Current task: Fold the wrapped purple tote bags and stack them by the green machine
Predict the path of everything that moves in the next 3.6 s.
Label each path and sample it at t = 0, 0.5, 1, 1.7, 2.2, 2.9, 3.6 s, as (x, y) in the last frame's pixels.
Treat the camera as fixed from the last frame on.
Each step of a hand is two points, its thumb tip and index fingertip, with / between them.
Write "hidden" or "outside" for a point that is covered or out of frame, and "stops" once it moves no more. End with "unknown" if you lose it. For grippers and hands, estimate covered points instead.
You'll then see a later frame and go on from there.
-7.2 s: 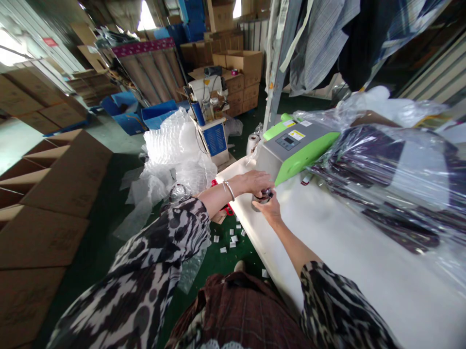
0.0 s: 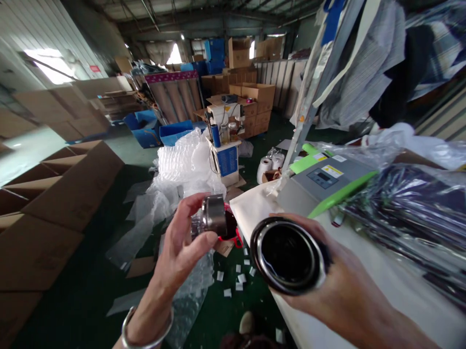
dark thermos bottle: (288, 255) (283, 229) (278, 219) (274, 207) (278, 208) (287, 208) (288, 209)
steel thermos lid: (210, 217) (274, 219) (273, 205) (273, 192) (281, 195) (290, 196) (294, 197)
left hand: (212, 229)/(205, 197) (283, 231)/(273, 202) (279, 213)/(272, 197) (277, 199)/(275, 188) (279, 201)/(285, 190) (292, 205)/(287, 191) (291, 203)/(291, 191)
right hand: (276, 275)/(280, 220) (274, 241)/(278, 213) (269, 226)/(277, 206) (268, 210)/(277, 199) (270, 209)/(281, 199) (278, 210)/(290, 201) (279, 211)/(293, 203)

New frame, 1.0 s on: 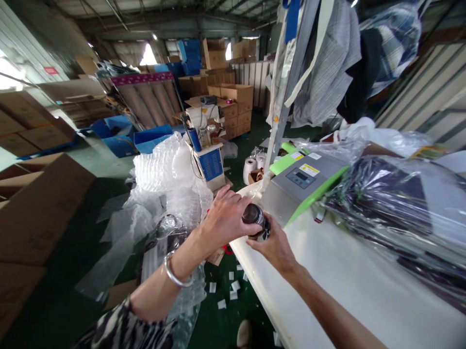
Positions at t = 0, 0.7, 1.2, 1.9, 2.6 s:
dark thermos bottle: (259, 229) (257, 213) (262, 213) (271, 212) (272, 213)
steel thermos lid: (252, 216) (254, 199) (262, 201) (272, 201) (275, 201)
left hand: (258, 226)/(250, 207) (258, 205)/(255, 194) (260, 208)/(266, 194) (274, 210)/(268, 196) (273, 208)/(272, 195)
right hand: (251, 238)/(258, 215) (251, 217)/(260, 203) (253, 216)/(264, 203) (262, 215)/(273, 204) (263, 216)/(276, 205)

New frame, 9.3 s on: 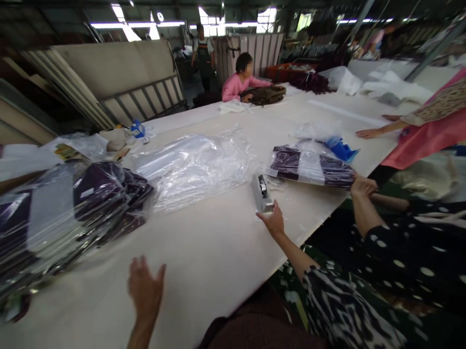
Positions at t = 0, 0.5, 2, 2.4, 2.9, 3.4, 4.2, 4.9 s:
white barcode labels: (268, 216) (273, 212) (255, 221) (226, 199) (213, 199) (213, 196) (214, 198) (207, 197)
right hand: (258, 212)/(275, 200) (275, 203)/(278, 192) (261, 223)/(259, 228) (226, 203)/(229, 210) (216, 199)/(225, 204) (219, 195)/(227, 190) (217, 197)/(223, 198) (212, 196)/(218, 201)

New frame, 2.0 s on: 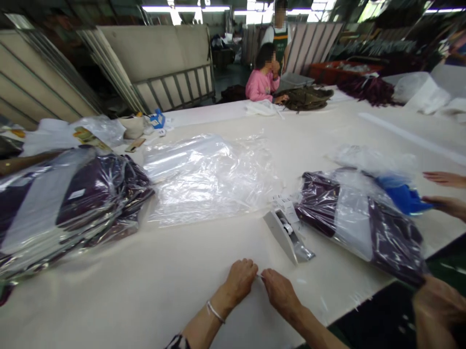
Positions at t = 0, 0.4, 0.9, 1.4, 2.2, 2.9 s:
white barcode labels: (259, 276) (225, 251) (207, 251) (208, 247) (209, 248) (202, 242)
left hand: (250, 273)/(254, 275) (224, 241)/(230, 243) (211, 242)/(214, 239) (206, 240)/(215, 237) (210, 241)/(214, 239) (203, 239)/(208, 234)
right hand: (266, 276)/(263, 282) (225, 253)/(227, 258) (212, 249)/(223, 254) (217, 246)/(230, 232) (215, 245)/(223, 241) (208, 239)/(216, 244)

